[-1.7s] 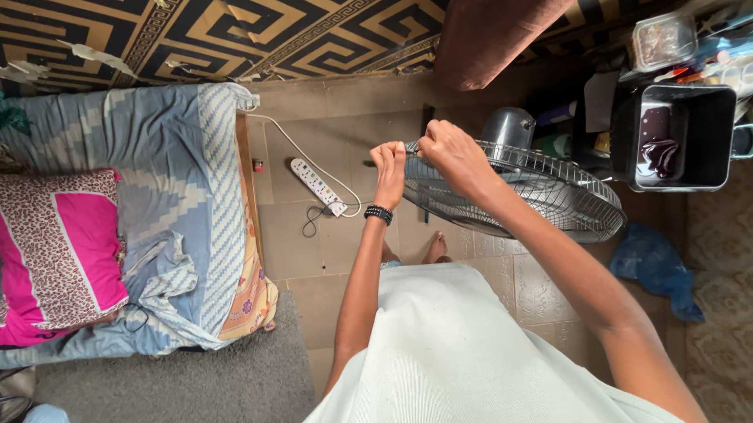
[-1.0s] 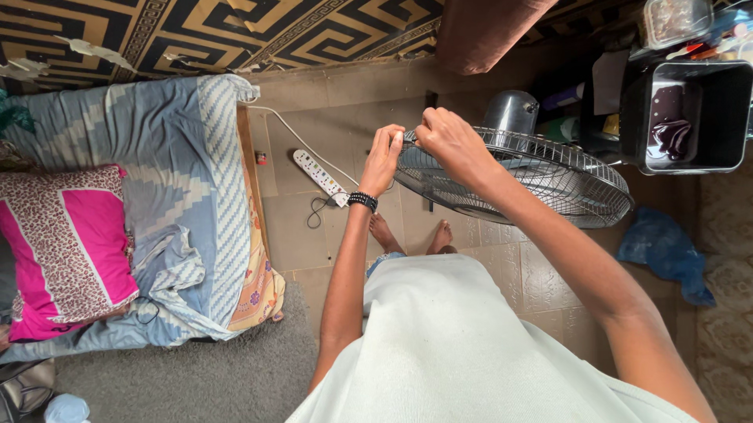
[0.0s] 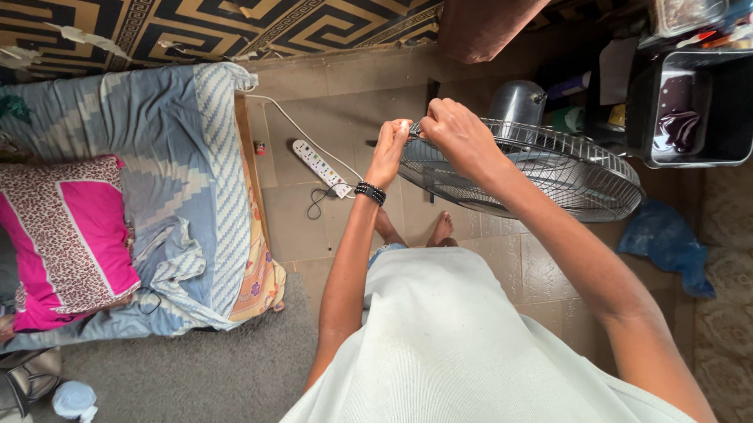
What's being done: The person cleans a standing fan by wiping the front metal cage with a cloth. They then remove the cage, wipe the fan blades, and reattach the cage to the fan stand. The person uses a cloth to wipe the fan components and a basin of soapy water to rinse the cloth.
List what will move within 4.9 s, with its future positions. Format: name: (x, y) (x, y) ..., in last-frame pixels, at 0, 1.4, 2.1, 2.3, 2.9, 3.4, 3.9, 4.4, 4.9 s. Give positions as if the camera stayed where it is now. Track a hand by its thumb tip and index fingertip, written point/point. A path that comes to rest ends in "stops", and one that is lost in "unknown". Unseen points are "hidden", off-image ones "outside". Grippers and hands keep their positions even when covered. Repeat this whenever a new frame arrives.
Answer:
standing fan with metal cage: (520, 168) (515, 165) (521, 164) (518, 172) (525, 198) (525, 198) (513, 216) (518, 208) (520, 206)
left hand: (402, 128)/(407, 131) (402, 138)/(400, 131) (401, 143)/(401, 136) (402, 146)/(408, 132) (543, 272)/(559, 263) (504, 267)/(504, 257) (491, 231)/(522, 237) (487, 229)/(507, 222) (487, 228)/(503, 225)
right hand: (426, 139)/(434, 135) (423, 138)/(433, 131) (444, 158)/(448, 135) (524, 194)/(539, 173) (564, 266)/(592, 258) (524, 251)/(545, 239) (549, 271)/(549, 250) (556, 272)/(550, 251) (560, 270)/(558, 253)

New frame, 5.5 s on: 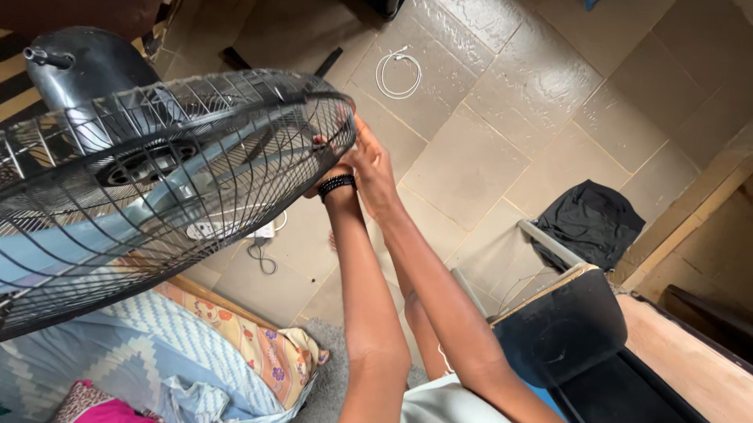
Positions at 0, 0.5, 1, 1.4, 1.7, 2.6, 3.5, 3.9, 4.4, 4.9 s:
standing fan with metal cage: (159, 188) (150, 202) (160, 189) (181, 179) (198, 167) (208, 158) (164, 155) (174, 144) (122, 184) outside
left hand: (306, 162)/(323, 131) (303, 152)/(311, 128) (275, 190)/(280, 161) (235, 224)/(242, 200) (209, 243)/(214, 220) (190, 248)/(183, 236) (179, 269)/(194, 240) (195, 266)/(200, 253) (112, 323)/(110, 287) outside
right hand: (344, 152)/(345, 112) (352, 153)/(345, 120) (345, 152)/(341, 122) (348, 146)/(343, 121) (351, 144)/(346, 119) (370, 128)/(353, 113) (393, 110)/(359, 91) (376, 103)/(354, 88) (385, 96)/(345, 86) (383, 71)/(381, 65)

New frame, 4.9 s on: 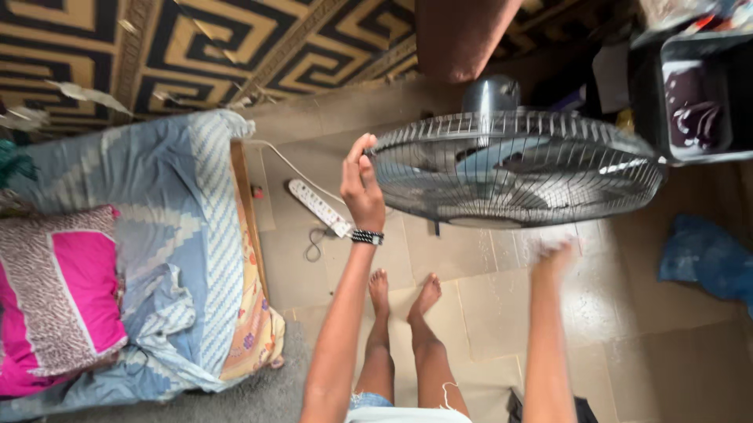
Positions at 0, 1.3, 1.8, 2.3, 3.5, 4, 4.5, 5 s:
standing fan with metal cage: (512, 167) (494, 169) (495, 168) (492, 166) (502, 171) stops
left hand: (367, 157)/(369, 139) (370, 140)/(376, 142) (372, 140)/(377, 152) (381, 143)/(376, 144) (407, 201)/(372, 152) stops
right hand: (590, 234)/(583, 230) (531, 129)/(535, 117) (532, 127)/(534, 116) (539, 127)/(537, 117) (420, 208)/(368, 151) (422, 198)/(377, 149) stops

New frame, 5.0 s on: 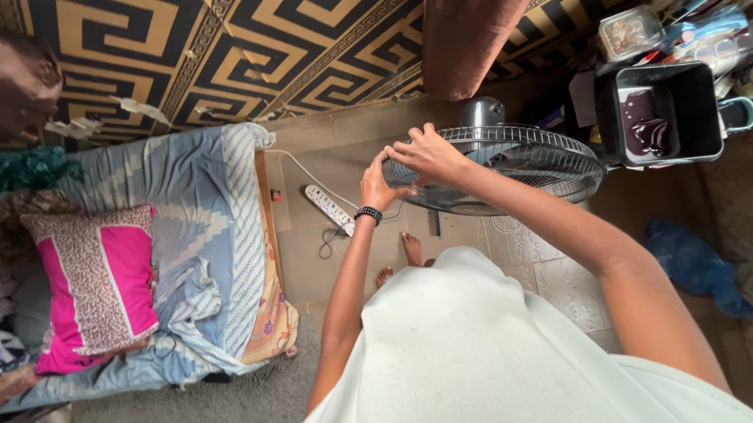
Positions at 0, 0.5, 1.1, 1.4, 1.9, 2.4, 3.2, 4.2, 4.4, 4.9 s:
maroon cloth: (649, 135) (649, 135) (649, 135) (649, 135) (649, 135) (649, 135) (649, 135) (649, 135) (649, 135) (642, 152)
left hand: (414, 192)/(385, 150) (425, 197)/(385, 136) (430, 190)/(410, 139) (434, 196)/(408, 137) (438, 176)/(499, 185) (414, 211)/(437, 218) (446, 248)/(440, 243) (612, 240)/(608, 243) (626, 225)/(620, 229) (659, 171)/(649, 180)
right hand: (423, 186)/(389, 147) (463, 195)/(450, 116) (481, 187)/(476, 125) (480, 192)/(499, 123) (480, 260)/(478, 188) (494, 229)/(517, 208) (498, 239)/(515, 212) (683, 163)/(683, 159) (678, 151)/(678, 147) (668, 135)/(679, 132)

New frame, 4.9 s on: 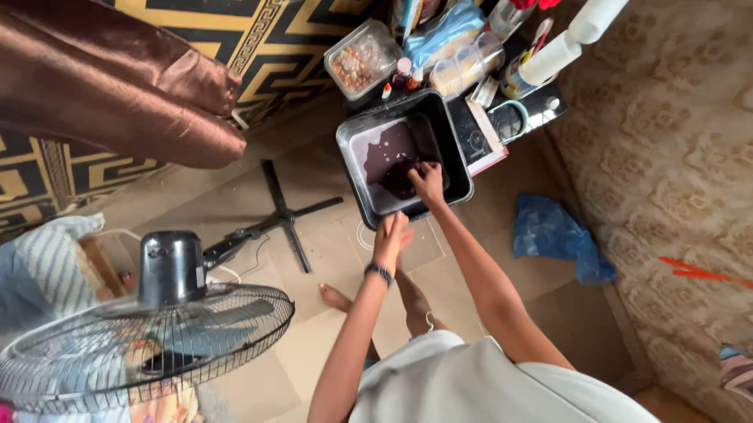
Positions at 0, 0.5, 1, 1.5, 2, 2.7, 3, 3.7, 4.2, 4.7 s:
maroon cloth: (404, 179) (407, 190) (410, 195) (423, 188) (426, 186) (425, 173) (443, 192) (455, 173) (439, 169) (435, 176)
left hand: (396, 215)/(402, 218) (399, 161)/(401, 162) (411, 169)/(402, 179) (435, 171)/(436, 184) (443, 212)/(432, 205) (423, 180)/(422, 183) (437, 188)/(435, 189) (474, 183)/(468, 186) (462, 185)/(460, 187) (446, 184)/(443, 184)
right hand: (405, 166)/(417, 157) (410, 182)/(415, 177) (420, 179)/(407, 181) (414, 169)/(408, 174) (435, 199)/(410, 177) (423, 182)/(424, 180) (433, 210)/(437, 207) (469, 149)/(447, 158) (418, 157)/(418, 157) (418, 171)/(407, 178)

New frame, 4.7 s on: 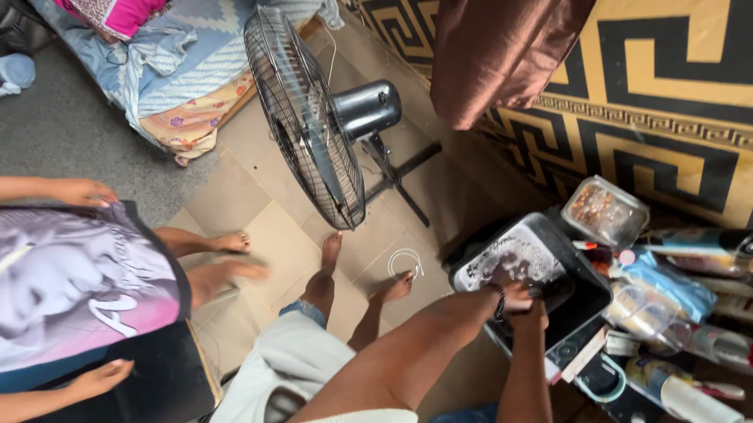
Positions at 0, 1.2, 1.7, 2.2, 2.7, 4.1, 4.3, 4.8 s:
maroon cloth: (531, 293) (516, 297) (415, 274) (276, 193) (279, 199) (481, 273) (492, 274) (511, 264)
left hand: (529, 306)/(526, 303) (510, 302)/(518, 272) (405, 265)/(400, 286) (285, 182)/(291, 189) (285, 179)/(286, 190) (507, 286)/(499, 264) (493, 290)/(491, 286) (490, 278)/(502, 280)
right hand: (539, 274)/(526, 264) (520, 295)/(521, 280) (415, 270)/(424, 265) (268, 191)/(293, 181) (279, 195)/(286, 196) (497, 275)/(499, 259) (538, 280)/(528, 247) (508, 272)/(535, 249)

